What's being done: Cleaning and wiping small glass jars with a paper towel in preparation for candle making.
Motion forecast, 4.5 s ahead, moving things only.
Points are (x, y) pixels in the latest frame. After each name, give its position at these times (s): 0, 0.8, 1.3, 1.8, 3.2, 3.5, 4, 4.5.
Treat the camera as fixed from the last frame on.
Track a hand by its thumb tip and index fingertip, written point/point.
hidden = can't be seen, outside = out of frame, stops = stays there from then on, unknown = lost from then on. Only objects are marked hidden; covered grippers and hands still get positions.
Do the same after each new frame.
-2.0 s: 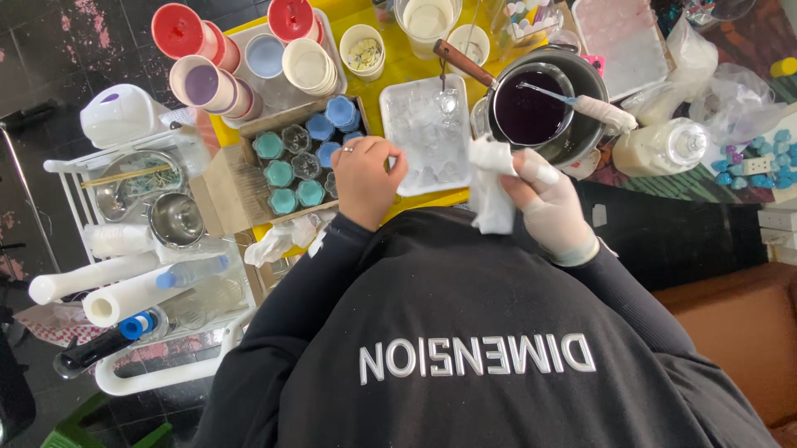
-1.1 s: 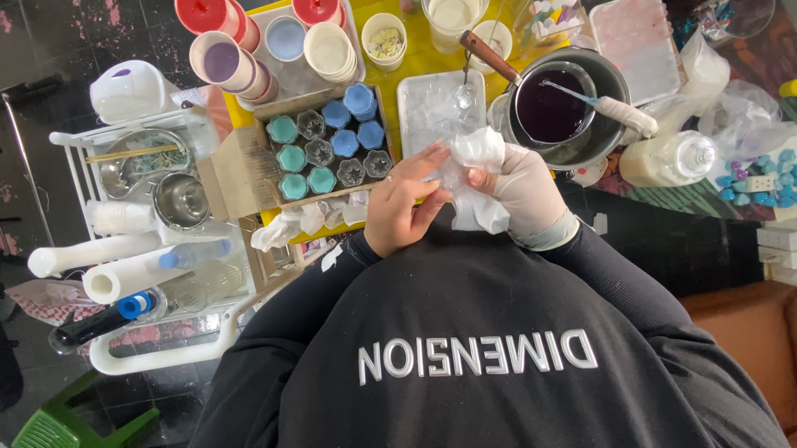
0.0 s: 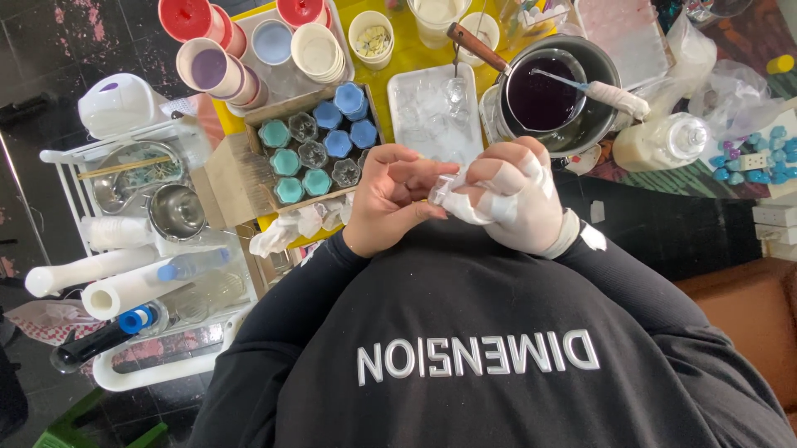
white paper towel: (458, 197) (453, 184) (441, 200) (443, 170) (541, 195) (528, 194) (523, 194) (520, 197)
small clear glass jar: (441, 189) (435, 184) (426, 192) (426, 179) hidden hidden hidden hidden
left hand: (438, 211)/(414, 155) (438, 200)/(439, 174) (420, 200)/(427, 177) (426, 194)/(428, 167) (412, 166)/(407, 162) (401, 166)/(397, 166) (411, 172)/(399, 164) (410, 173)/(409, 153)
right hand: (462, 208)/(456, 202) (458, 204)/(441, 192) (472, 209)/(434, 210) (457, 194)/(433, 176) (548, 183)/(537, 172) (532, 182)/(522, 173) (526, 182)/(516, 171) (523, 184)/(512, 175)

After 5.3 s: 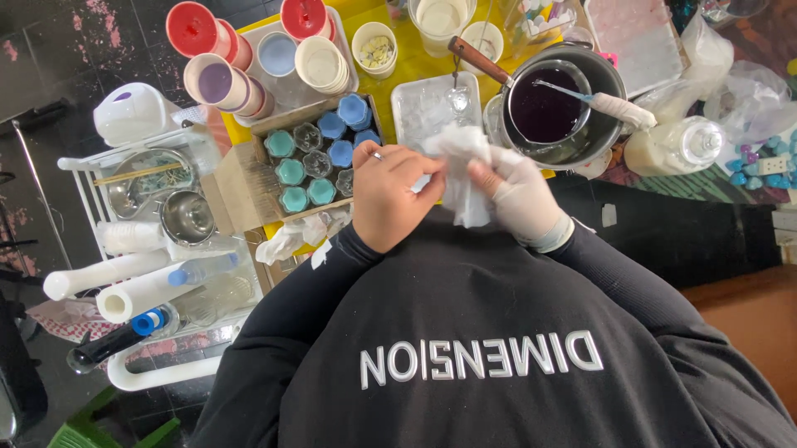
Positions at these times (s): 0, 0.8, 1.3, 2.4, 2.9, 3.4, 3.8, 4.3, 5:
white paper towel: (464, 172) (470, 184) (452, 159) (459, 185) (458, 167) (478, 177) (557, 181) (563, 198) (508, 180)
small clear glass jar: (425, 180) (430, 178) (439, 173) (443, 183) (442, 176) (436, 175) (422, 185) hidden hidden
left hand: (443, 170)/(438, 171) (449, 202)/(442, 165) (441, 190)/(438, 154) (441, 189)/(451, 174) (440, 183)/(447, 166) (439, 193)/(442, 160) (432, 190)/(429, 182) (438, 182)/(436, 172) (444, 161)/(434, 163)
right hand: (472, 168)/(458, 154) (466, 186)/(458, 175) (459, 201)/(450, 174) (481, 200)/(453, 193) (465, 200)/(451, 184) (486, 189)/(486, 178) (564, 173)/(561, 165) (572, 186)/(568, 173) (513, 171)/(504, 155)

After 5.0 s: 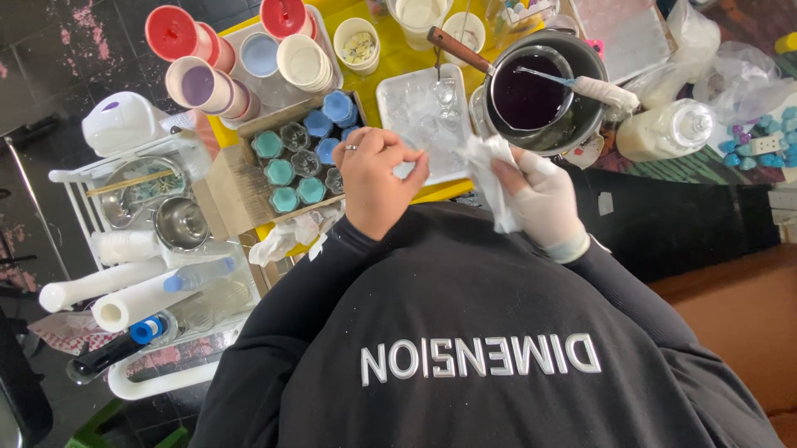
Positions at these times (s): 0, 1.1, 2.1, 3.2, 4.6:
white paper towel: (491, 177) (458, 173) (429, 174) (442, 175) (450, 186)
small clear glass jar: (406, 168) (417, 177) (413, 192) (426, 185) (438, 191)
left hand: (425, 160)/(415, 162) (439, 199)/(423, 164) (428, 213)/(404, 179) (434, 203)/(415, 179) (438, 211)/(441, 184)
right hand: (494, 167)/(485, 151) (462, 167)/(456, 154) (445, 216)/(437, 199) (459, 211)/(439, 191) (460, 205)/(454, 195)

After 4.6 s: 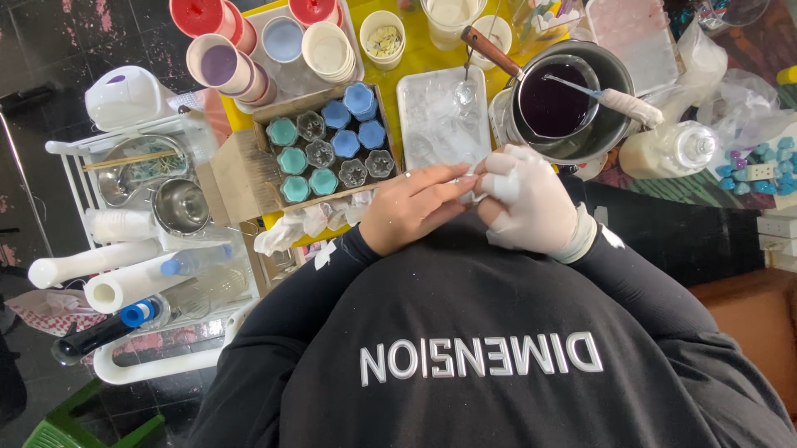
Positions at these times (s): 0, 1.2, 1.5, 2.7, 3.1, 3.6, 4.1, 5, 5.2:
white paper towel: (474, 182) (495, 210) (545, 178) (546, 196) (547, 189) (478, 181) (481, 190) (470, 148) (468, 154)
small clear glass jar: (464, 185) (461, 188) (439, 165) hidden hidden hidden hidden hidden hidden
small clear glass jar: hidden hidden hidden hidden (456, 139) (462, 180) (448, 192) (453, 162) (459, 162)
left hand: (461, 206)/(470, 178) (464, 209)/(462, 173) (447, 176)/(450, 146) (466, 179)/(468, 172) (465, 158)/(460, 152) (467, 199)/(463, 190) (462, 215)/(452, 176) (457, 175)/(457, 146) (458, 181)/(456, 148)
right hand: (482, 201)/(478, 191) (492, 195)/(483, 196) (561, 173)/(553, 144) (571, 195)/(562, 173) (566, 184)/(553, 166) (498, 173)/(467, 163) (475, 179)/(465, 165) (478, 181)/(467, 157) (476, 190)/(466, 165)

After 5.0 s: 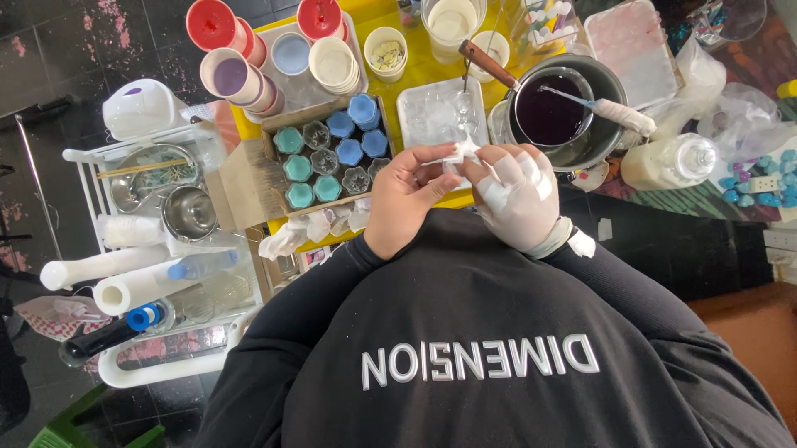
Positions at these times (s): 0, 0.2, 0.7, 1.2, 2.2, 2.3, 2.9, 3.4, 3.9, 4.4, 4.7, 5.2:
white paper towel: (466, 152) (464, 158) (493, 211) (473, 202) (491, 209) (495, 214) (579, 217) (542, 185) (424, 173) (393, 205) (360, 213) (362, 215)
small clear glass jar: (450, 165) (455, 165) (464, 185) (456, 181) (468, 191) (471, 192) (471, 149) hidden hidden hidden hidden hidden
left hand: (453, 178)/(453, 150) (454, 184)/(452, 152) (472, 206)/(468, 175) (463, 193)/(456, 167) (471, 201)/(471, 180) (472, 204)/(473, 181) (478, 178)/(474, 172) (483, 181)/(478, 175) (424, 185)/(419, 166) (385, 212)/(389, 198) (351, 215)/(347, 196) (354, 215)/(346, 208)
right hand: (473, 184)/(463, 161) (472, 194)/(461, 169) (483, 199)/(474, 194) (478, 194)/(465, 181) (484, 205)/(470, 197) (486, 206)/(474, 200) (597, 204)/(591, 199) (548, 188)/(537, 162) (442, 185)/(429, 160) (422, 191)/(405, 196) (429, 190)/(417, 184) (432, 202)/(423, 198)

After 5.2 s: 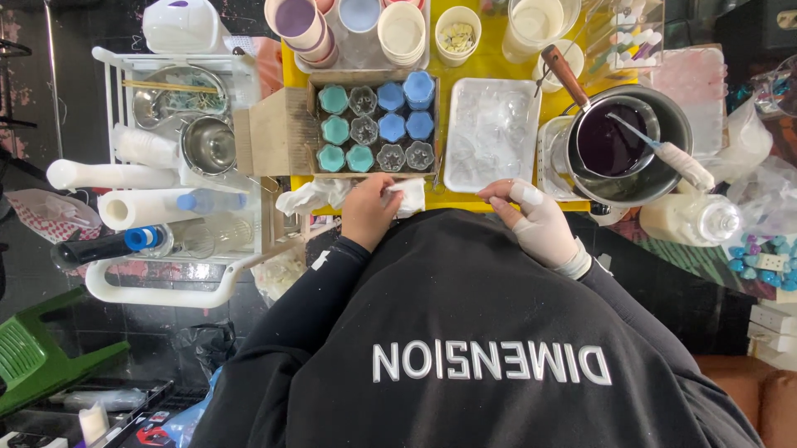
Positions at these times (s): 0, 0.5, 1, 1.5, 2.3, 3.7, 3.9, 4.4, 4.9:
white paper towel: (408, 197) (428, 189) (434, 193) hidden hidden hidden hidden hidden hidden
metal spoon with white wrapped handle: (664, 151) (664, 151) (664, 151) (664, 151) (726, 170) (694, 165) (686, 168) (706, 170) (714, 169)
left hand: (401, 194)/(395, 185) (421, 201)/(429, 191) (427, 201)/(436, 192) (474, 208)/(480, 201) (478, 197)/(482, 195) (474, 193)/(478, 187) (470, 193)/(474, 187) (468, 195)/(470, 189) (473, 193)/(477, 179)
right hand: (493, 204)/(484, 197) (500, 205)/(491, 199) (554, 210)/(547, 201) (737, 222)/(774, 207) (772, 184)/(784, 173) (760, 167)/(753, 162) (749, 171)/(742, 168) (791, 174)/(781, 176) (778, 176)/(771, 180)

